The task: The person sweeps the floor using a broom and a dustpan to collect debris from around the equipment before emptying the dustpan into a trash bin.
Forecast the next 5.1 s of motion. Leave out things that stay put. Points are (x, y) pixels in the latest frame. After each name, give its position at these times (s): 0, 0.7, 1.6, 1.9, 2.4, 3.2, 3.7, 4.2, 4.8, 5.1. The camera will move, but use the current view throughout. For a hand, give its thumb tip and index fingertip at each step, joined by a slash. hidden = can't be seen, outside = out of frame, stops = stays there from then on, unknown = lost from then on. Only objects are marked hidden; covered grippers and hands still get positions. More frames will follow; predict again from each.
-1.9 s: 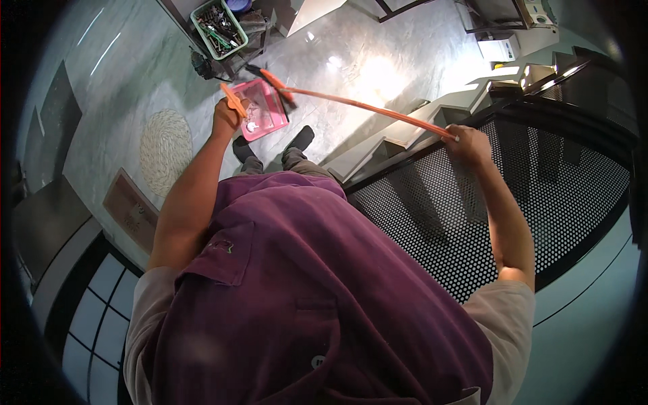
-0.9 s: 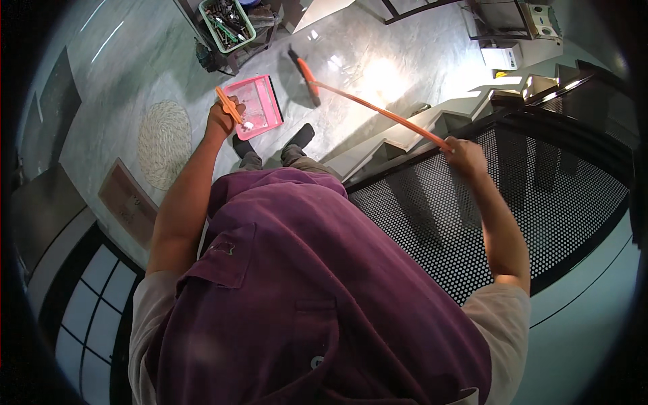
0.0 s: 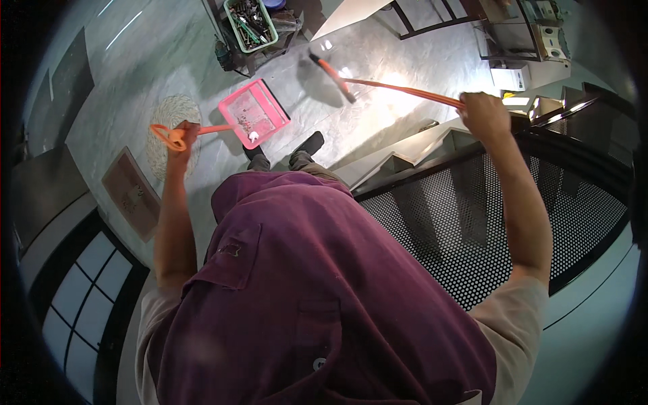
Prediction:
orange broom with black bristles: (383, 86) (316, 95) (326, 103) (318, 116) (297, 118) (236, 176) (295, 216) (242, 241) (192, 200) (216, 229)
pink dustpan with long orange handle: (251, 115) (214, 114) (214, 119) (215, 119) (218, 130) (193, 144) (201, 161) (195, 155) (190, 155) (189, 151)
left hand: (197, 124)/(196, 130) (178, 109)/(173, 116) (179, 120)/(174, 123) (181, 121)/(174, 124) (182, 126)/(176, 130) (180, 146)/(175, 144) (183, 148)/(175, 143) (181, 144)/(178, 134) (188, 147)/(185, 138) (182, 136)/(180, 129)
right hand: (462, 105)/(464, 102) (400, 99)/(403, 98) (459, 129)/(458, 117) (394, 142)/(405, 138) (419, 141)/(429, 132) (305, 240)/(320, 244) (317, 279)/(328, 285) (249, 325)/(258, 334) (182, 284)/(186, 294) (204, 324)/(210, 332)

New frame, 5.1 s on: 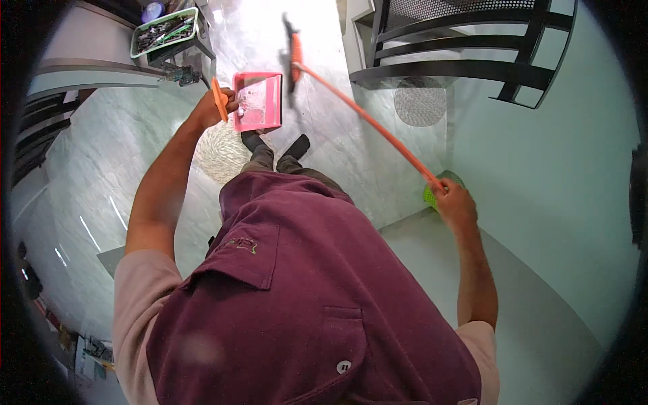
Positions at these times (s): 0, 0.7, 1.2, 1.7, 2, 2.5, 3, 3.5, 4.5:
orange broom with black bristles: (349, 102) (307, 105) (292, 39) (313, 69) (282, 33) outside outside hidden hidden
pink dustpan with long orange handle: (255, 101) (249, 105) (207, 117) (178, 153) (202, 122) (278, 12) outside outside outside
left hand: (237, 102)/(228, 102) (230, 96)/(221, 102) (157, 180)/(159, 179) (146, 215)/(148, 215) (157, 178)/(162, 178) (213, 62)/(216, 66) outside outside unknown
right hand: (433, 181)/(441, 187) (404, 157)/(414, 166) (350, 83)/(353, 101) (386, 118)/(393, 131) (350, 83)/(352, 99) (372, 26)/(374, 38) outside unknown

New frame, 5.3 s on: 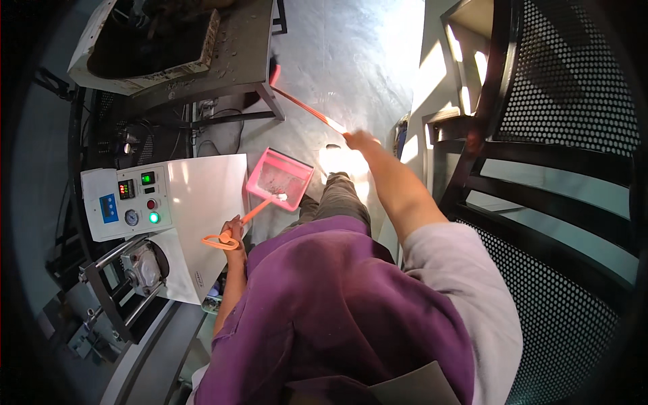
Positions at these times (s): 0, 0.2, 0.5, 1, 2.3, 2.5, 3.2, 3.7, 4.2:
orange broom with black bristles: (309, 109) (343, 131) (353, 102) outside (412, 13) (432, 34) (373, 117) (365, 68) (351, 99)
pink dustpan with long orange handle: (278, 181) (271, 183) (271, 169) (272, 123) (278, 110) (287, 110) (275, 137) (280, 156) (285, 172)
left hand: (237, 220)/(239, 223) (233, 217)/(235, 220) (225, 209)/(226, 212) (225, 184)/(228, 185) (217, 164)/(220, 169) (225, 160)/(227, 164) (227, 187)/(229, 188) (237, 210)/(239, 212) (249, 231)/(248, 238)
right hand: (346, 135)/(352, 135) (382, 181)/(393, 193) (389, 187)/(388, 206) (326, 14)/(326, 23) (408, 31)/(406, 32) (424, 62)/(419, 64) (359, 170)/(352, 185) (373, 121)/(371, 130) (358, 155)/(361, 160)

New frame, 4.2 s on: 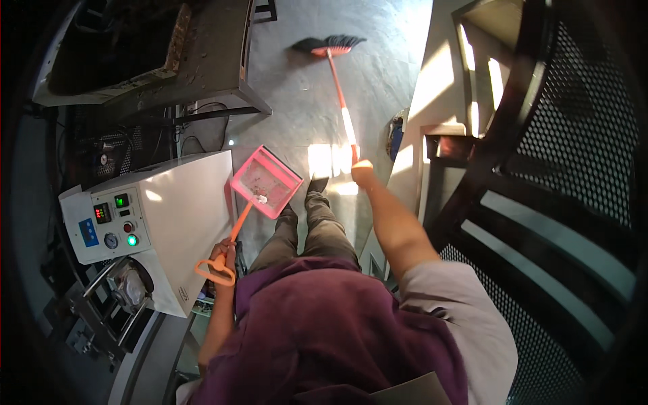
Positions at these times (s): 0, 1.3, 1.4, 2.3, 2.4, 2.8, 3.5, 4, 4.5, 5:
orange broom with black bristles: (340, 95) (309, 198) (305, 201) (332, 161) (328, 178) (344, 146) (295, 254) (279, 243) (318, 195) (287, 256)
pink dustpan with long orange handle: (265, 183) (254, 186) (256, 186) (250, 219) (250, 224) (254, 223) (258, 237) (253, 246) (254, 244) (261, 238)
left hand: (229, 247)/(229, 254) (237, 170)/(232, 174) (237, 169)/(233, 172) (241, 239)/(242, 244) (240, 239)/(241, 245) (243, 237)/(242, 238) (248, 250)/(247, 248) (246, 254)/(245, 256) (252, 257)/(250, 258) (251, 245)/(250, 244)
right hand: (346, 157)/(349, 162) (378, 235)/(382, 228) (374, 242)/(379, 235) (371, 212)/(382, 213) (380, 217)/(390, 227) (422, 174)/(436, 169) (382, 252)/(385, 244) (349, 244)/(354, 236) (416, 200)/(423, 194) (374, 263)/(379, 251)

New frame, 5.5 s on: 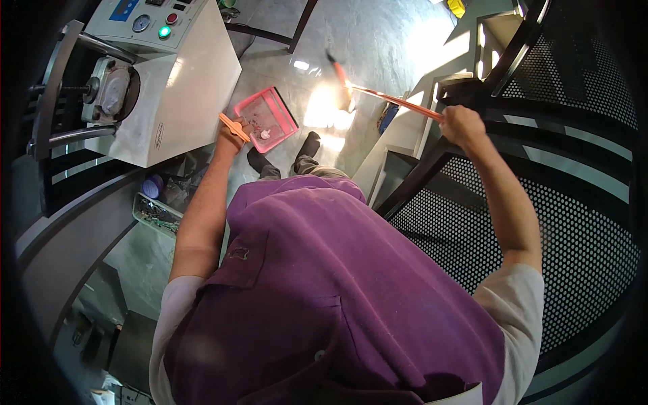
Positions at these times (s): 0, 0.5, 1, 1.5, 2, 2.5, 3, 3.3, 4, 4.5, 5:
orange broom with black bristles: (383, 96) (312, 130) (339, 85) (303, 134) (270, 149) (272, 171) (272, 194) (274, 219) (256, 258) (250, 230) (273, 202)
pink dustpan with long orange handle: (264, 119) (264, 123) (257, 126) (247, 152) (244, 205) (236, 205) (240, 201) (238, 205) (220, 262) stops
left hand: (247, 128)/(248, 130) (256, 123)/(250, 123) (244, 132)/(238, 137) (240, 158)/(235, 160) (231, 216)/(233, 221) (222, 223)/(222, 223) (220, 219)/(221, 219) (224, 228)/(223, 228) (221, 290)/(222, 289) (214, 294)/(215, 295) (218, 294)/(220, 296)
right hand: (447, 122)/(452, 119) (391, 161)/(396, 157) (416, 117)/(422, 118) (402, 125)/(405, 118) (318, 157)/(317, 156) (342, 133)/(344, 127) (335, 186)/(338, 183) (339, 183)/(342, 180) (319, 245)/(330, 221) (322, 226)/(336, 212) (346, 180)/(359, 171)

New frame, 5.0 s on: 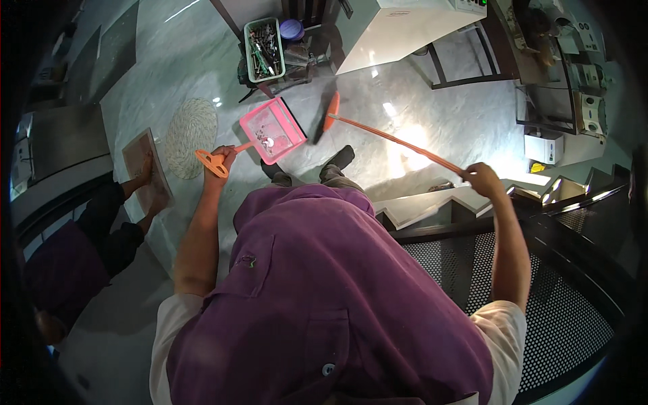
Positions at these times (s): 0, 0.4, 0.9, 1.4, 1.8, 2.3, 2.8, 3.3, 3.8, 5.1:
orange broom with black bristles: (387, 137) (420, 113) (339, 146) (379, 130) (352, 158) (392, 123) (360, 150) (414, 125) (386, 80) (364, 40)
pink dustpan with long orange handle: (271, 131) (279, 129) (286, 131) (286, 132) (286, 133) (284, 134) (284, 132) (292, 131) (309, 131) (308, 126)
left hand: (233, 150)/(232, 154) (249, 140)/(244, 143) (263, 136)/(259, 138) (264, 139)/(259, 140) (260, 141)/(256, 141) (244, 130)/(244, 132) (243, 133)/(244, 132) (245, 131)/(247, 131) (252, 145)/(254, 144) (259, 152)/(262, 152)
right hand: (461, 170)/(467, 175) (463, 142)/(468, 144) (407, 173)/(416, 172) (457, 167)/(465, 165) (444, 184)/(449, 176) (465, 155)/(470, 155) (459, 171)/(466, 164) (482, 169)/(487, 163) (431, 111)/(435, 112) (404, 38)/(407, 46)

